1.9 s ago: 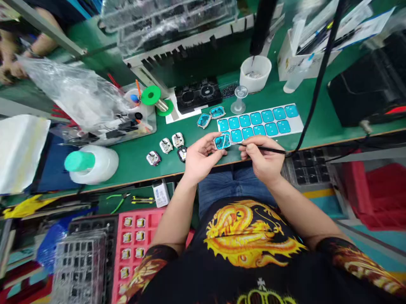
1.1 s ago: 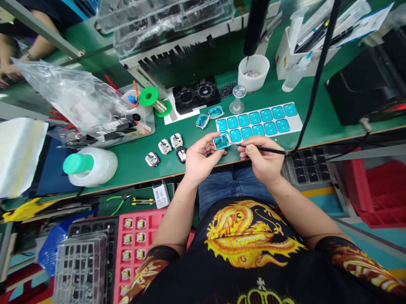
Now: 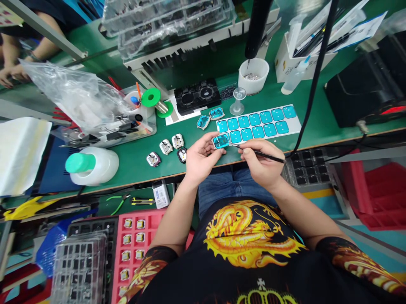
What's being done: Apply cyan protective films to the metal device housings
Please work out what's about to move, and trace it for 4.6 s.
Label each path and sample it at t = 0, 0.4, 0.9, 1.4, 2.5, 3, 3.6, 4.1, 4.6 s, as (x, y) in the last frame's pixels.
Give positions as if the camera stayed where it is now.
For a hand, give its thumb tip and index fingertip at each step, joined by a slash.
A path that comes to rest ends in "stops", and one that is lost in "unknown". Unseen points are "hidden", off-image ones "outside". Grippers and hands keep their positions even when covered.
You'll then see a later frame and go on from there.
black tweezers: (261, 154) (254, 164) (253, 164) (251, 166) (238, 144) hidden hidden hidden hidden
right hand: (244, 149)/(240, 148) (239, 158)/(233, 157) (238, 159)/(233, 157) (236, 162)/(230, 160) (243, 140)/(235, 134) (225, 140)/(225, 144) (226, 139)/(223, 138) stops

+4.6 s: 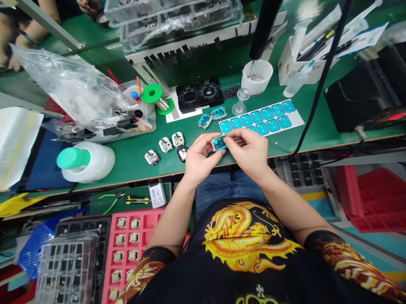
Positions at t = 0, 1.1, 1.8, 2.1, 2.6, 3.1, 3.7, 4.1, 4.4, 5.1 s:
left hand: (227, 152)/(222, 135) (226, 151)/(225, 137) (225, 151)/(224, 136) (227, 151)/(222, 136) (225, 152)/(217, 134) (225, 151)/(217, 132) stops
right hand: (228, 138)/(226, 139) (228, 138)/(225, 139) (230, 138)/(224, 138) (232, 139)/(222, 138) (232, 139)/(223, 134) (231, 142)/(218, 137) (232, 153)/(219, 147) (231, 154)/(217, 140) (230, 155)/(216, 142) (239, 139)/(241, 137)

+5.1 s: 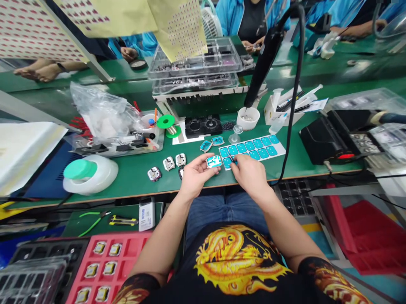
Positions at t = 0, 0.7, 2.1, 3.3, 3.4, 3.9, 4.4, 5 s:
black tweezers: (233, 161) (243, 167) (239, 166) (235, 174) (236, 174) (238, 173) (241, 175) (242, 179)
right hand: (233, 164)/(235, 163) (243, 162)/(237, 158) (225, 167)/(223, 166) (225, 172)/(221, 169) (226, 171)/(221, 168) (230, 170)/(226, 166) (232, 171)/(228, 170) (233, 175)/(229, 173)

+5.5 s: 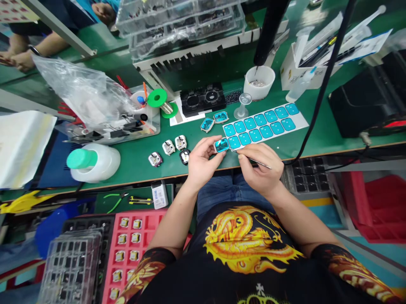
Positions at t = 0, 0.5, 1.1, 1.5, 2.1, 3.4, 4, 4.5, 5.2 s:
black tweezers: (252, 160) (250, 160) (249, 161) (250, 161) (250, 161) (251, 161) (250, 161) (252, 160) (245, 167)

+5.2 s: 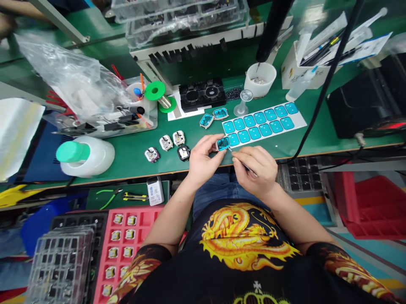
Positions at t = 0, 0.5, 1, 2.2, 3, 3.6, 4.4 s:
black tweezers: (244, 165) (246, 158) (263, 132) (258, 131) (255, 132) (258, 134) (258, 138)
right hand: (236, 160)/(230, 157) (235, 152)/(229, 153) (255, 128)/(249, 131) (251, 128)/(246, 130) (247, 131)/(243, 132) (249, 130)/(245, 130) (244, 140)/(245, 140)

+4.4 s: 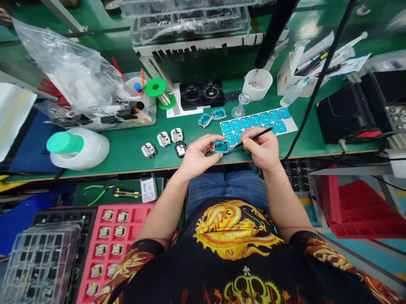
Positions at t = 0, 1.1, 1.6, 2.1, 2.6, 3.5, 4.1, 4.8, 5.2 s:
metal housing with cyan film: (221, 147) (223, 146) (223, 147) (224, 147) (220, 141) (212, 130) stops
black tweezers: (254, 137) (247, 138) (245, 140) (251, 138) (251, 137) (265, 130) (264, 129) (287, 133) (297, 137)
black device housing: (181, 149) (181, 149) (181, 149) (181, 149) (181, 149) (183, 149) (184, 149) (188, 151) (189, 153)
left hand: (225, 153)/(226, 138) (225, 154)/(228, 140) (226, 156)/(228, 140) (228, 155)/(228, 139) (226, 150)/(221, 134) (204, 148)/(204, 139) (192, 154)/(191, 144) (193, 157)/(192, 145) (192, 158)/(192, 149)
right hand: (241, 138)/(242, 138) (232, 142)/(232, 143) (231, 143)/(230, 143) (236, 138)/(235, 139) (244, 135)/(242, 136) (253, 127)/(254, 124) (252, 128)/(253, 124) (274, 126)/(271, 126) (294, 138)/(295, 126)

